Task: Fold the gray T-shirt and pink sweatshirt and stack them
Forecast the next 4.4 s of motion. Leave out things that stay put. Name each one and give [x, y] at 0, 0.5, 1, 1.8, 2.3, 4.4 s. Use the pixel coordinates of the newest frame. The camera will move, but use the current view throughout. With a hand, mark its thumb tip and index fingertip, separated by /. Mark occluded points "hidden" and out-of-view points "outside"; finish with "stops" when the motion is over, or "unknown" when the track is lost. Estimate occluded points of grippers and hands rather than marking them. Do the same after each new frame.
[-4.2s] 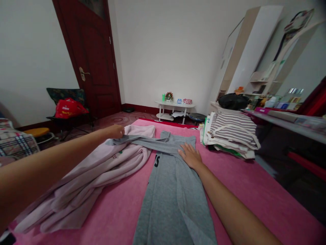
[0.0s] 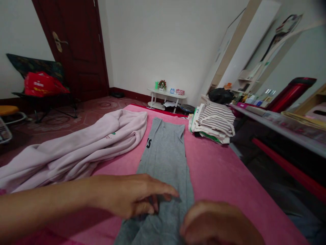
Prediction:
gray T-shirt with black lettering: [166, 163] [166, 155] [166, 137] [166, 159] [168, 153] [173, 139]
left hand: [152, 213]/[181, 198] [139, 213]/[155, 220] [157, 127]/[156, 132] [159, 141]/[157, 144] [162, 133]/[161, 123] unknown

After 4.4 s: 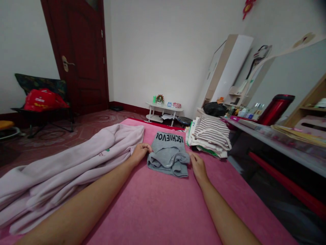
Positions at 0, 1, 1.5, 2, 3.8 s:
gray T-shirt with black lettering: [169, 154] [168, 154] [172, 154] [173, 154] [213, 129]
right hand: [190, 153]/[186, 152] [180, 161]/[184, 155] unknown

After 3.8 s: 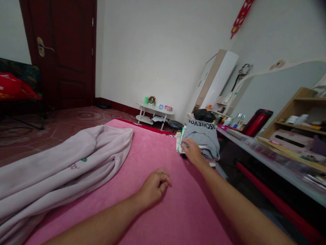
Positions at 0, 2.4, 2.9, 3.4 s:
pale pink sweatshirt: [66, 167] hidden [145, 176] [139, 192]

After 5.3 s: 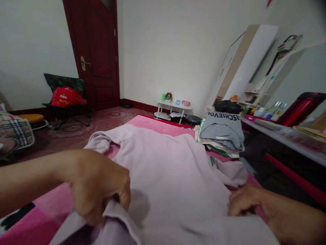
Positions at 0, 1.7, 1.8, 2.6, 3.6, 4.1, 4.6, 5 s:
pale pink sweatshirt: [168, 180] [174, 187] [173, 188] [169, 187] [171, 189] [165, 188] [163, 171] [169, 177]
left hand: [97, 221]/[113, 237] [169, 155]/[171, 151] [169, 155]/[171, 151] [154, 154]/[157, 152] [158, 156]/[158, 146] [151, 160]/[146, 147] unknown

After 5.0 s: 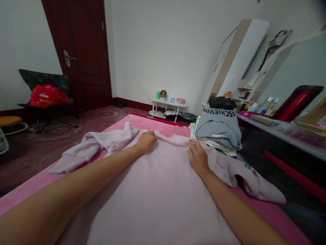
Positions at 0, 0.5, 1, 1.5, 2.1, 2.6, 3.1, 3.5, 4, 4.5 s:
pale pink sweatshirt: [163, 184] [158, 186] [151, 185] [149, 183] [148, 192] [148, 195] [154, 184] [154, 182] [151, 182] [145, 186]
left hand: [155, 142]/[156, 142] [153, 146]/[151, 138] [127, 155]/[130, 152] [80, 141]/[80, 140] [123, 160]/[127, 157] [58, 236]/[44, 237] [128, 148]/[122, 136] [137, 138]/[142, 130] [135, 139]/[135, 133] [107, 170]/[111, 148]
right hand: [191, 151]/[186, 145] [180, 147]/[184, 143] [181, 156]/[182, 149] [181, 155]/[183, 150] [195, 148]/[192, 148] [174, 173]/[175, 156] [188, 155]/[198, 143] [191, 142]/[193, 143] [177, 146]/[176, 142] [187, 216]/[182, 195]

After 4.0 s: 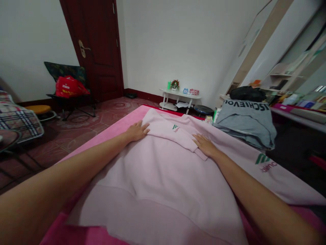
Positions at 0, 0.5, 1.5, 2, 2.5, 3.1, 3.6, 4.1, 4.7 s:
pale pink sweatshirt: [166, 174] [162, 180] [170, 175] [183, 172] [181, 173] [179, 175] [182, 171] [182, 169] [184, 165]
left hand: [149, 130]/[149, 124] [124, 159]/[127, 138] [121, 157]/[119, 149] [160, 214]/[157, 194] [137, 207]/[151, 192] [166, 138]/[164, 126] [154, 125]/[154, 122] [157, 131]/[157, 125] [163, 123]/[165, 116]
right hand: [193, 140]/[192, 135] [211, 220]/[203, 195] unknown

